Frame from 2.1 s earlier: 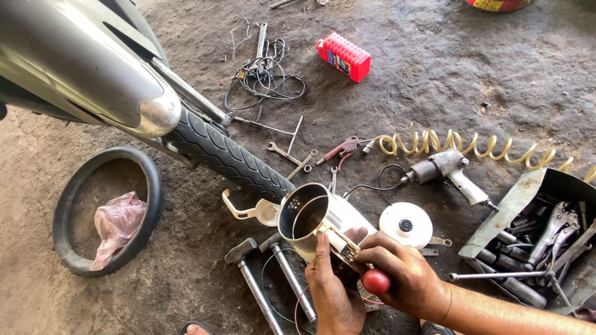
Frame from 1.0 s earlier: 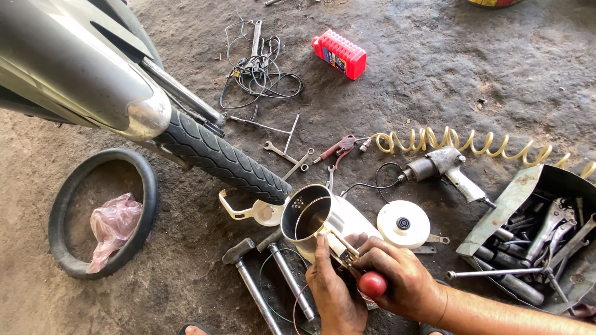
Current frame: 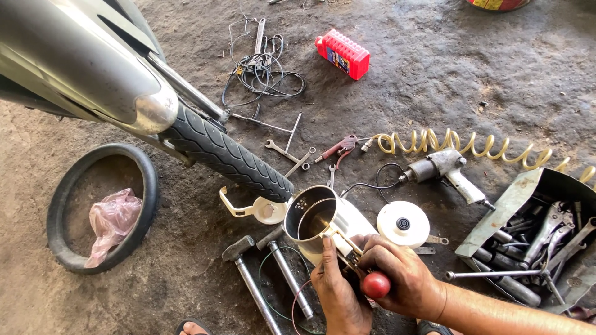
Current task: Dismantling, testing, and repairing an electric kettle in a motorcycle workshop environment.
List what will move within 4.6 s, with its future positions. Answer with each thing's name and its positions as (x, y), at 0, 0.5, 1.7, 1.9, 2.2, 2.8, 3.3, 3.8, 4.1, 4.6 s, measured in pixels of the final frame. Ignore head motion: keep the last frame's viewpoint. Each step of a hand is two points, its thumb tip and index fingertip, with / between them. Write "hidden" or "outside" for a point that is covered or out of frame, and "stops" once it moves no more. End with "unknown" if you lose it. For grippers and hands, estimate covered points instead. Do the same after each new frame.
white electric kettle: (326, 224) (328, 224) (328, 223) (324, 223) (324, 223) (331, 216) (350, 210) (341, 191) (358, 171) (376, 164)
red-handled screwdriver: (371, 281) (370, 278) (380, 272) (375, 269) (370, 266) (395, 235) (461, 255) (433, 213) (456, 213) (437, 219)
left hand: (321, 241)/(354, 238) (322, 240)/(355, 238) (317, 238)/(353, 238) (318, 238)/(351, 238) (321, 239)/(355, 240) (314, 229)/(350, 231) (318, 223)/(342, 228) (311, 217)/(341, 221) (340, 194)/(362, 206) (364, 189)/(382, 199)
right hand: (361, 283)/(363, 263) (361, 280)/(361, 264) (364, 266)/(363, 253) (362, 266)/(362, 250) (358, 273)/(363, 251) (374, 234)/(382, 228) (435, 238)/(447, 229) (436, 218)/(441, 212) (448, 216)/(459, 205) (432, 210)/(448, 199)

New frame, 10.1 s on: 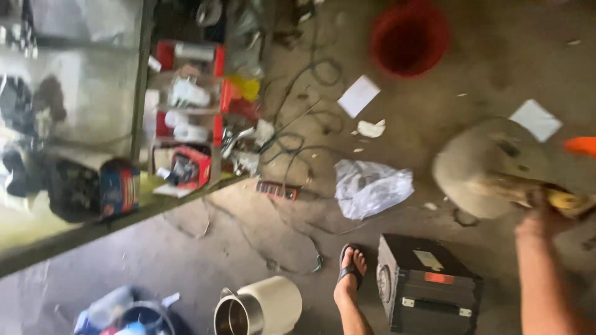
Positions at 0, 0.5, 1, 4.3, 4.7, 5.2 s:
white electric kettle: hidden hidden (249, 293) outside outside outside
orange power strip: (278, 190) (278, 190) (278, 190) outside outside outside
beige stand with round base: (508, 181) (486, 192) (486, 192) hidden hidden hidden
right hand: (345, 256)/(357, 250) (342, 249)/(350, 250) (333, 228)/(338, 222) outside outside outside

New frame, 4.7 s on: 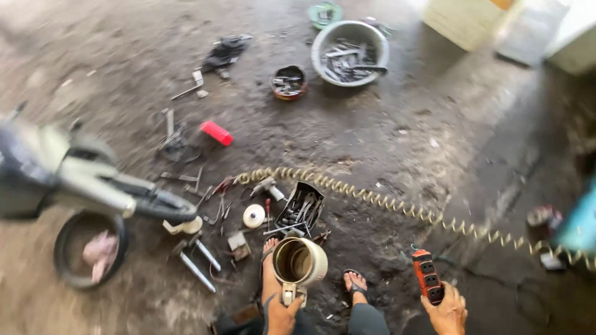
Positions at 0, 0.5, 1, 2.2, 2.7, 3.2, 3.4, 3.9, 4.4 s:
white electric kettle: (299, 263) (311, 250) (341, 249) (344, 228) stops
round white kettle base with cord: (253, 216) (253, 216) (253, 216) (253, 216) (253, 216) (249, 227) (252, 237) (274, 276) (334, 305)
orange power strip: (428, 276) (367, 320) (337, 289) (331, 269) (335, 266) stops
left hand: (299, 297)/(295, 289) (292, 279)/(297, 268) (329, 267)/(330, 259) (330, 231)/(323, 222) (240, 204)/(239, 200) (233, 202)/(232, 202) (235, 213)/(234, 212) (278, 288)/(274, 280) (328, 291)/(330, 286)
right hand: (421, 298)/(440, 283) (355, 328)/(376, 326) (330, 293)/(342, 297) (336, 255)/(341, 256) (305, 255)/(308, 251) (305, 269)/(306, 264) (303, 274)/(306, 269) (274, 284)/(281, 273) (350, 283)/(351, 283)

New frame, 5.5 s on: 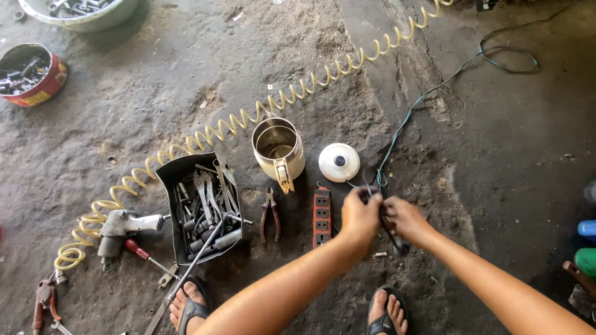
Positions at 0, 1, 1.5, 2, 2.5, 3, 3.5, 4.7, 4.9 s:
white electric kettle: (278, 152) (278, 152) (278, 152) (278, 152) (278, 152) (277, 150) (283, 144) (350, 143) (353, 144)
left hand: (379, 195)/(376, 191) (320, 169)/(318, 166) (209, 139)/(217, 138) (215, 162)/(222, 162) (260, 182)/(262, 174) (271, 173)/(283, 172) (282, 157)/(293, 151) (349, 164)/(358, 159) (355, 164)/(362, 158)
right hand: (383, 210)/(379, 206) (320, 223)/(323, 214) (318, 227)/(320, 220) (322, 231)/(320, 221) (322, 234)/(322, 223) (317, 218)/(318, 209) (346, 169)/(345, 161) (402, 139)/(404, 131) (404, 140)/(405, 134)

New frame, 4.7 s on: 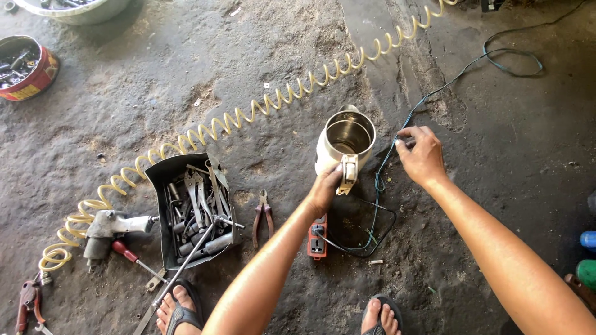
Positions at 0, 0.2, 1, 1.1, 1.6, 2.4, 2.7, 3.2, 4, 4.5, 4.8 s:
white electric kettle: (345, 146) (347, 148) (341, 156) (341, 156) (340, 155) (338, 152) (342, 151) (348, 156) (342, 154) (333, 156) (334, 158)
left hand: (342, 168)/(352, 163) (348, 168)/(357, 162) (368, 178)/(371, 169) (368, 178)/(370, 169) (364, 177)/(369, 166) (363, 181)/(367, 168) (370, 180)/(371, 165) (382, 185)/(385, 184) (366, 181)/(369, 170) (357, 181)/(364, 173) (359, 182)/(365, 173)
right hand: (399, 143)/(401, 136) (400, 144)/(402, 138) (414, 144)/(417, 138) (415, 145)/(418, 140) (412, 145)/(415, 140) (408, 148)/(411, 141) (406, 145)/(399, 139) (408, 148)/(399, 142) (400, 150)/(390, 139) (390, 149)/(382, 139) (391, 149)/(384, 140)

